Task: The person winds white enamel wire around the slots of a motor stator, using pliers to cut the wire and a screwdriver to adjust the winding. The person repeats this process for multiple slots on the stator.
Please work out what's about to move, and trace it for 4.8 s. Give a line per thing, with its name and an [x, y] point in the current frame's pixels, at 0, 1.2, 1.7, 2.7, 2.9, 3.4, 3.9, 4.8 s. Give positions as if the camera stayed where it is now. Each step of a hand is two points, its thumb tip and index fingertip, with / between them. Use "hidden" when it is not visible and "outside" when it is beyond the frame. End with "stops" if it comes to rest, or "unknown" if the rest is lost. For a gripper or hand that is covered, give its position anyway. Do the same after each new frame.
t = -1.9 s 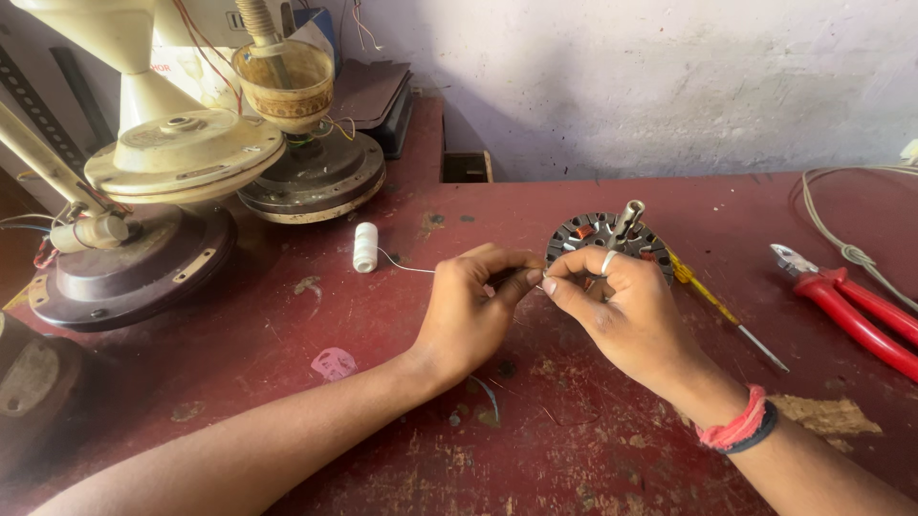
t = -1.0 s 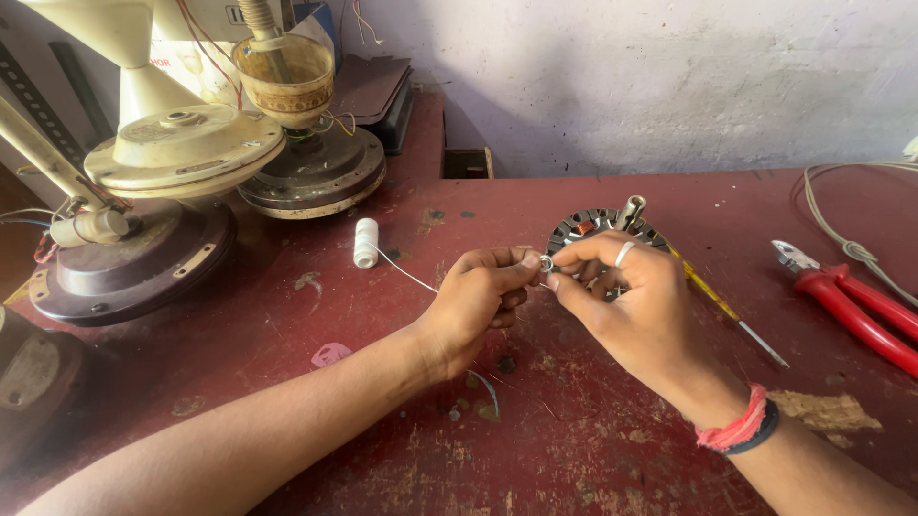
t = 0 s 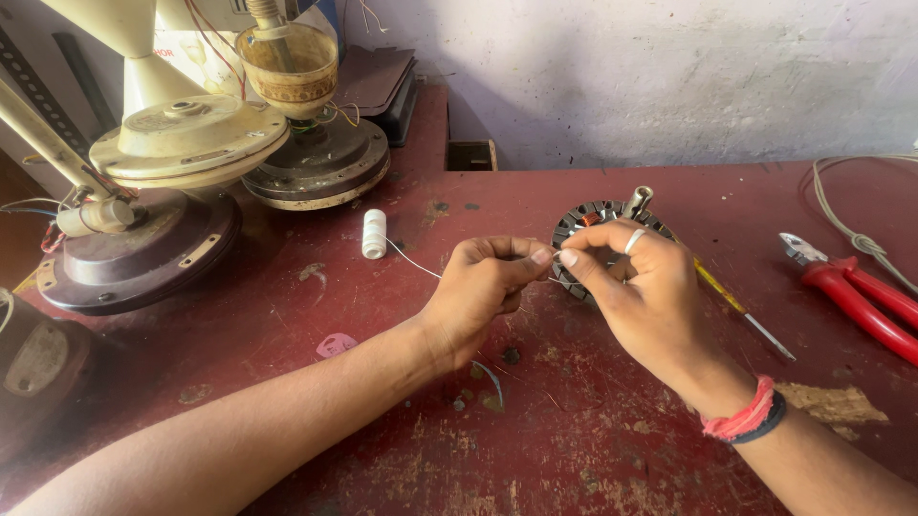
right hand: [567, 256]/[566, 248] [565, 274]/[562, 229] [573, 256]/[562, 227] [589, 243]/[581, 229] [587, 252]/[577, 229] [584, 247]/[581, 239] [603, 237]/[596, 227] [581, 254]/[576, 252]

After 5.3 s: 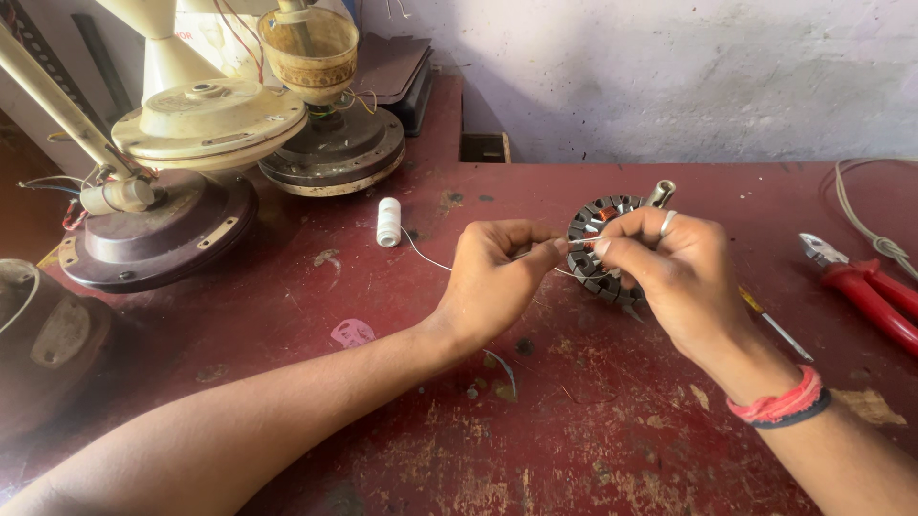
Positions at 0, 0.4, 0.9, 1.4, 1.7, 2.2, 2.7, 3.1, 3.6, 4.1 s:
length of white thread: [577, 242] [577, 246] [580, 252] [581, 257] [577, 259] [574, 270] [575, 258] [568, 248] [572, 264] [575, 265]
left hand: [561, 243]/[569, 250] [561, 247]/[568, 249] [563, 254]/[568, 250] [565, 256]/[572, 258] [575, 286]/[575, 246] [572, 281]/[580, 254] [563, 262]/[567, 261] [560, 240]/[573, 246] [564, 256]/[574, 265] [563, 262]/[571, 271]
right hand: [608, 244]/[600, 245] [607, 250]/[595, 233] [602, 255]/[597, 243] [602, 261]/[599, 254] [601, 260]/[595, 257] [589, 268]/[589, 258] [595, 260]/[590, 248] [575, 269]/[575, 240] [581, 265]/[583, 246] [582, 274]/[593, 264]

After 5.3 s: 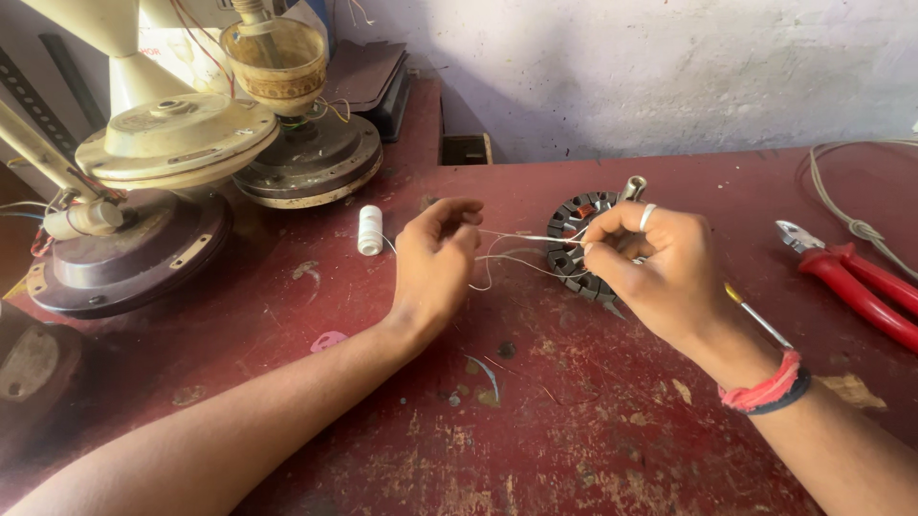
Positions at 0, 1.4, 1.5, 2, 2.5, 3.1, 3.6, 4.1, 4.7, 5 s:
length of white thread: [524, 238] [551, 258] [552, 259] [561, 263] [548, 265] [550, 265] [542, 255] [545, 270] [552, 273] [553, 271]
left hand: [464, 232]/[479, 207] [548, 267]/[554, 269] [545, 271]/[550, 277] [545, 267]/[565, 273] [529, 266]/[543, 259] [539, 272]/[551, 282] [521, 255]/[525, 249] [541, 268]/[547, 257] [544, 280]/[550, 277] [545, 279]/[549, 275]
right hand: [591, 249]/[585, 247] [566, 262]/[563, 243] [566, 260]/[566, 245] [578, 258]/[584, 253] [550, 293]/[542, 244] [565, 263]/[571, 262] [573, 256]/[574, 246] [562, 268]/[552, 236] [561, 271]/[569, 264] [560, 269]/[573, 267]

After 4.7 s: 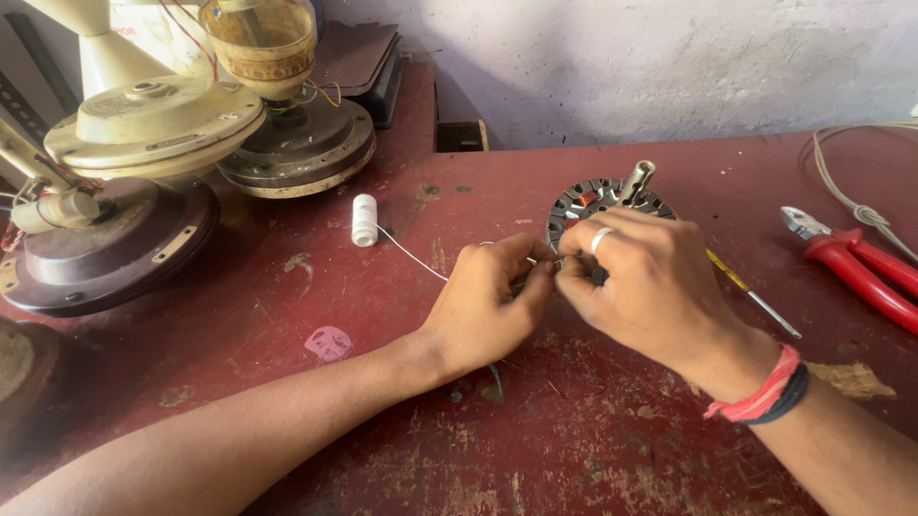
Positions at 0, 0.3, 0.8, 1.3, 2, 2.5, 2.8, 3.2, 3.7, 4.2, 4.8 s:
red-handled cutting pliers: [858, 264] [858, 264] [858, 264] [858, 264] [858, 264] [858, 264] [858, 264] [858, 264] [853, 268] [675, 234] [579, 263]
length of white thread: [555, 262] [556, 261] [556, 255] [555, 251] [551, 237] [554, 263] [553, 261] [514, 250] [514, 251] [500, 246] [533, 260]
left hand: [547, 270]/[553, 267] [548, 269]/[552, 265] [537, 261]/[552, 252] [534, 257]/[554, 242] [540, 239]/[543, 242] [546, 268]/[542, 274] [542, 266]/[540, 270] [510, 221]/[518, 232] [503, 216]/[515, 229] [488, 201]/[495, 215] [522, 235]/[523, 233]
right hand: [565, 261]/[574, 253] [564, 259]/[577, 257] [572, 252]/[583, 244] [576, 239]/[587, 240] [573, 251]/[567, 216] [573, 256]/[574, 249] [566, 251]/[569, 246] [788, 169]/[818, 152] [792, 284]/[828, 267] [676, 262]/[645, 222] [601, 290]/[598, 226]

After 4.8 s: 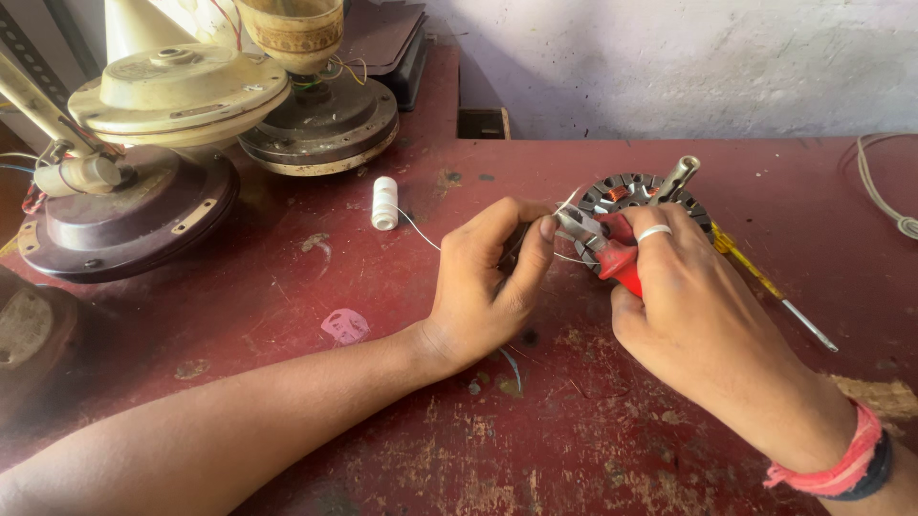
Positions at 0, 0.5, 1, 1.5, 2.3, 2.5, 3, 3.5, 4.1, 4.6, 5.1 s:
red-handled cutting pliers: [620, 258] [616, 258] [616, 257] [617, 268] [622, 275] [625, 274] [623, 275] [623, 294] [624, 296] [641, 277] [870, 168]
length of white thread: [559, 254] [561, 255] [563, 256] [566, 257] [570, 258] [569, 258] [570, 257] [564, 255] [563, 255] [554, 252] [542, 248]
left hand: [550, 227]/[550, 225] [553, 225]/[554, 222] [553, 228]/[551, 227] [556, 232]/[550, 233] [562, 239]/[558, 242] [557, 239]/[556, 241] [557, 240]/[557, 240] [558, 239]/[557, 247] [557, 243]/[560, 252] [536, 217]/[538, 231] [525, 234]/[544, 194]
right hand: [627, 288]/[628, 223] [629, 283]/[624, 216] [630, 280]/[624, 217] [621, 286]/[629, 243] [616, 298]/[596, 254] [619, 294]/[601, 247] [626, 293]/[600, 240] [615, 318]/[607, 319] [615, 333]/[599, 327] [630, 321]/[611, 300] [829, 192]/[871, 175]

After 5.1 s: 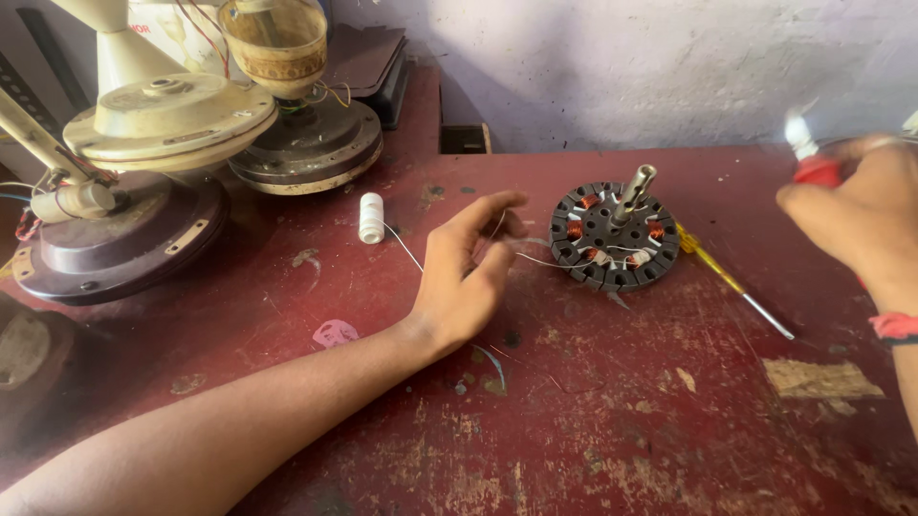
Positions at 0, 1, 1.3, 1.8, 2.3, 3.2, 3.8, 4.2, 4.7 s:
white thread spool: [372, 218] [377, 200] [379, 197] [540, 265] [691, 177] [849, 121] [836, 186] [698, 186] [878, 111]
red-handled cutting pliers: [816, 171] [753, 227] [765, 243] [871, 266] stops
length of white thread: [522, 255] [463, 226] [463, 226] [490, 264] [513, 199] [465, 162] [526, 202] [591, 285] [484, 115]
left hand: [504, 243]/[520, 204] [394, 176]/[368, 178] [388, 202]/[363, 187] [552, 260]/[518, 182] [484, 209]/[492, 220] [402, 170]/[413, 174] [510, 282]/[508, 201] [566, 309]/[584, 314] [357, 105]/[371, 118]
right hand: [785, 194]/[822, 177] [741, 245]/[783, 235] [742, 231]/[788, 220] [545, 286]/[531, 214] [721, 152]/[712, 160] [897, 100]/[885, 122] [851, 148]/[811, 173] [761, 135]/[720, 157] outside/[900, 127]

